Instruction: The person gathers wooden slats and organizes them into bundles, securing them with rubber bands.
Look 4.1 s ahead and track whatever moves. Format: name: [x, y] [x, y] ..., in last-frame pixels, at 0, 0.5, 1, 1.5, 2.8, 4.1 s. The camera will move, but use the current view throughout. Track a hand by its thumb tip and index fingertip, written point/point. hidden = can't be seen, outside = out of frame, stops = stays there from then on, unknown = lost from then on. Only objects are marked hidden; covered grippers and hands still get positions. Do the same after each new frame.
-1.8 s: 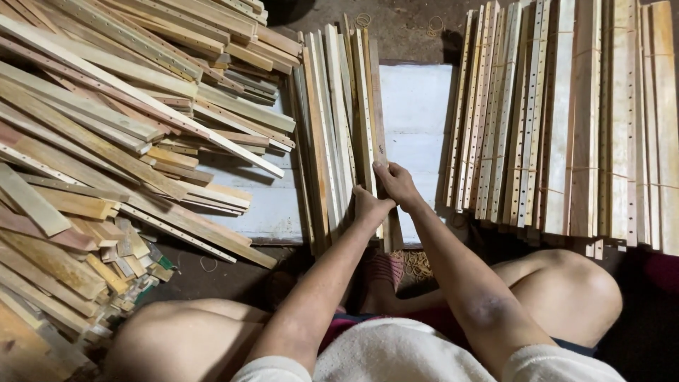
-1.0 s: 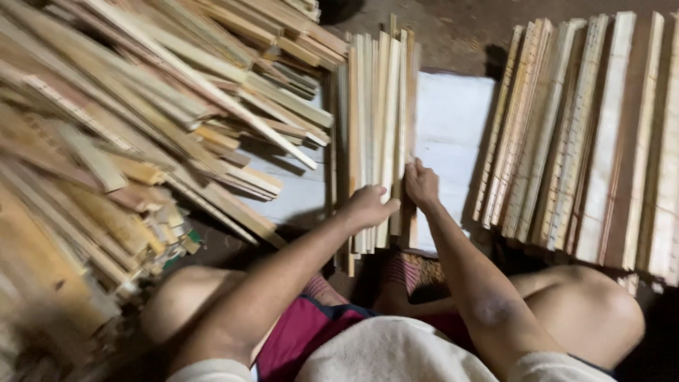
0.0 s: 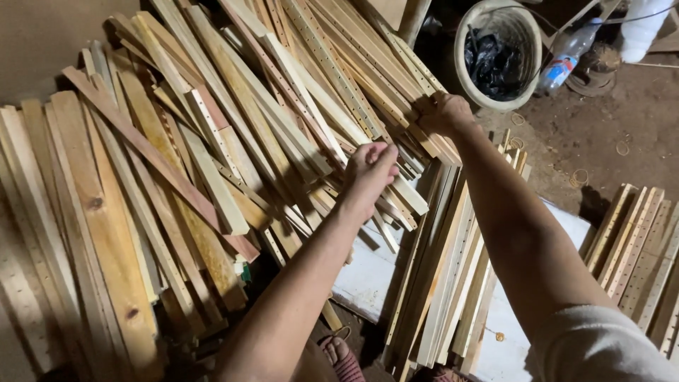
bunch of tan wooden slats: [384, 74] [393, 84] [392, 154] [484, 236] [462, 254] [462, 254]
bunch of light wooden slats: hidden hidden hidden hidden [410, 82] [388, 48]
left hand: [397, 148]/[389, 150] [396, 132]/[380, 139] [410, 171]/[396, 167] [489, 278]/[464, 255] [425, 189]/[418, 187] [405, 153]/[402, 153]
right hand: [419, 130]/[432, 108] [431, 127]/[427, 127] [429, 273]/[419, 278] [486, 316]/[493, 292] [460, 231]/[475, 227] [420, 99]/[434, 95]

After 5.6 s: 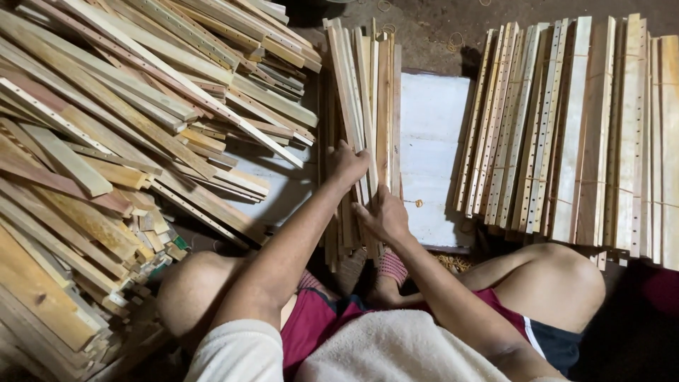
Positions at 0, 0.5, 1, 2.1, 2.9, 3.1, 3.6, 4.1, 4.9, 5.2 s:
bunch of drilled and plain wooden slats: hidden hidden [224, 5] outside [265, 27] [284, 45] [318, 120] [340, 152] [318, 143] [302, 144]
left hand: [369, 152]/[345, 143] [372, 161]/[340, 138] [302, 90]/[288, 89] [346, 143]/[324, 128] [296, 86]/[306, 100] [303, 70]/[307, 88] [358, 155]/[347, 157] [353, 193]/[347, 187] [320, 177]/[297, 158] [304, 162]/[293, 160]
right hand: [351, 206]/[373, 203] [375, 181]/[386, 179] [322, 106]/[337, 78] [300, 71]/[315, 56] [320, 94]/[340, 83] [336, 114]/[357, 107] [353, 180]/[364, 176] [357, 172]/[356, 172] [301, 79]/[308, 69] [268, 23]/outside

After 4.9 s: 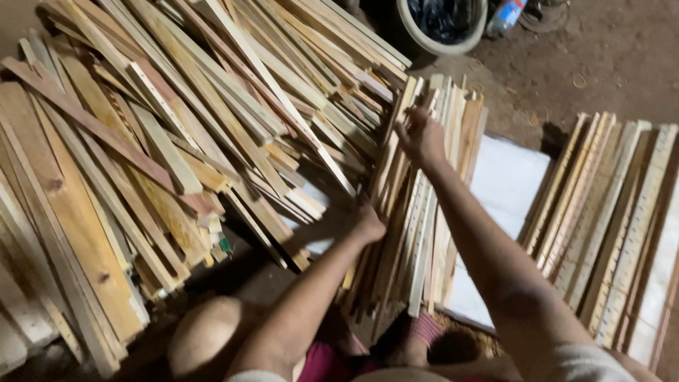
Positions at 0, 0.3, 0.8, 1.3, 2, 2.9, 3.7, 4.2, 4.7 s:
bunch of drilled and plain wooden slats: [395, 191] [383, 191] [380, 173] [380, 173] hidden hidden hidden hidden hidden
bunch of mixed wooden slats: [345, 37] [345, 37] [326, 35] [346, 68] [412, 189] hidden hidden hidden hidden
yellowish wooden slat with drilled holes: hidden hidden hidden hidden hidden [370, 190] [378, 182] [369, 184] [404, 197]
left hand: [383, 222]/[363, 197] [374, 206]/[361, 199] [352, 93]/[343, 99] [362, 69]/[350, 92] [419, 222]/[389, 205] [373, 225]/[361, 212] [376, 222]/[357, 209] [365, 217]/[360, 215] [399, 217]/[400, 223]
right hand: [395, 126]/[403, 117] [375, 65]/[387, 38] [369, 91]/[387, 56] [405, 164]/[404, 143] [382, 300]/[409, 276] [390, 277]/[409, 260] [389, 261]/[406, 251] [417, 299]/[416, 289] [453, 282]/[456, 279]

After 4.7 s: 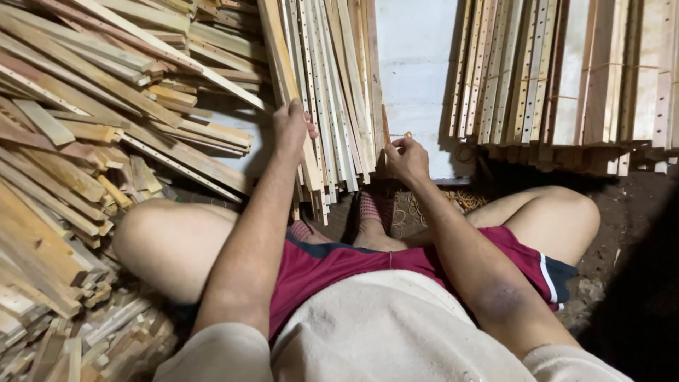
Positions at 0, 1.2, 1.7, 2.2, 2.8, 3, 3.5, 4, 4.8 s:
yellowish wooden slat with drilled holes: [289, 80] [291, 92] [290, 95] [284, 98] [263, 105] [254, 108] [240, 119] [256, 121] [247, 111]
left hand: [292, 102]/[302, 110] [288, 120]/[303, 122] [285, 120]/[302, 120] [276, 114]/[293, 119] [254, 117]/[274, 123] [245, 119]/[268, 122] [232, 132]/[260, 129] [246, 123]/[266, 120] [238, 119]/[264, 127]
right hand: [383, 148]/[389, 146] [365, 128]/[367, 131] [362, 126]/[364, 127] [317, 147]/[332, 135] [308, 151]/[314, 122] [316, 156]/[323, 123] [315, 155]/[317, 112] [321, 176]/[315, 129] [334, 144]/[326, 110]

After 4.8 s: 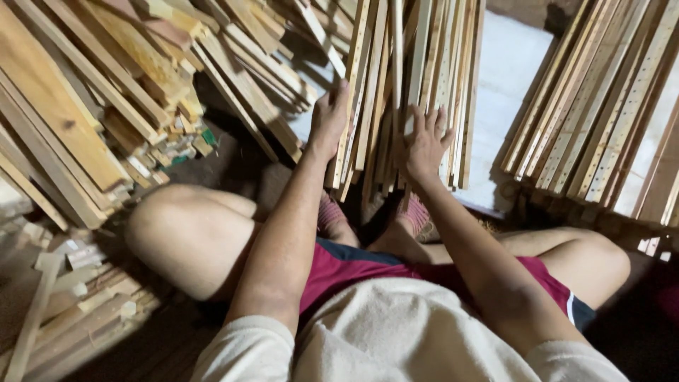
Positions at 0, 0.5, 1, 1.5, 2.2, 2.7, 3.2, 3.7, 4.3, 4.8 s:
yellowish wooden slat with drilled holes: [350, 74] [337, 60] [334, 70] [340, 75] [352, 69] [367, 79] [362, 74] [369, 79] [374, 79] [375, 75]
pinkish wooden slat with drilled holes: hidden hidden hidden hidden hidden [393, 93] [394, 106] [392, 129] [389, 149] [377, 157]
left hand: [343, 79]/[355, 97] [327, 72]/[340, 88] [329, 72]/[340, 88] [335, 75]/[345, 92] [343, 82]/[351, 106] [384, 129]/[353, 102] [372, 110]/[356, 108] [366, 103]/[367, 120] [372, 108]/[368, 121] [381, 95]/[380, 105]
right hand: [404, 139]/[413, 104] [345, 131]/[345, 97] [383, 119]/[390, 81] [425, 116]/[413, 113] [348, 190]/[357, 190] [369, 169]/[371, 185] [379, 182]/[373, 194] [358, 207]/[359, 224] [358, 234]/[362, 241] [360, 259]/[362, 250]

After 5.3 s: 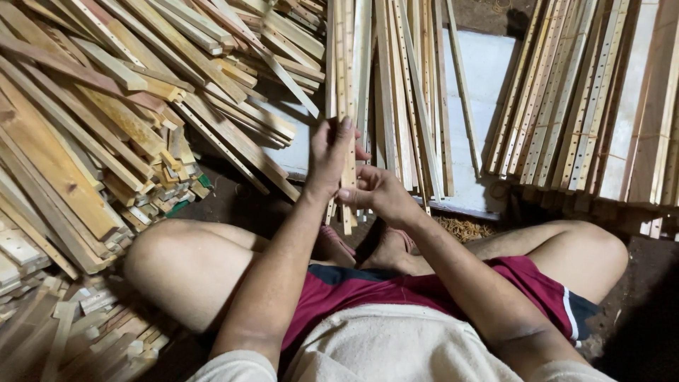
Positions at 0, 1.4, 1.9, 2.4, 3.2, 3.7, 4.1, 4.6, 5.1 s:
yellowish wooden slat with drilled holes: [341, 106] [313, 113] [313, 119] [314, 122] [311, 128] [294, 131] [296, 131] [294, 127] [282, 107]
pinkish wooden slat with drilled holes: [349, 106] [320, 111] [320, 116] [321, 120] [318, 125] [301, 129] [303, 129] [301, 124] [290, 105]
left hand: [346, 117]/[352, 128] [338, 112]/[329, 115] [333, 116]/[325, 118] [332, 117]/[323, 119] [328, 121]/[319, 125] [315, 121]/[305, 127] [314, 120]/[305, 124] [312, 121]/[305, 127] [308, 120]/[300, 125]
right hand: [338, 198]/[339, 183] [356, 173]/[358, 172] [390, 170]/[396, 170] [437, 151]/[447, 146] [428, 154]/[437, 152] [350, 159]/[352, 154] [357, 177]/[359, 167] [337, 155]/[339, 161] [317, 138]/[322, 146]

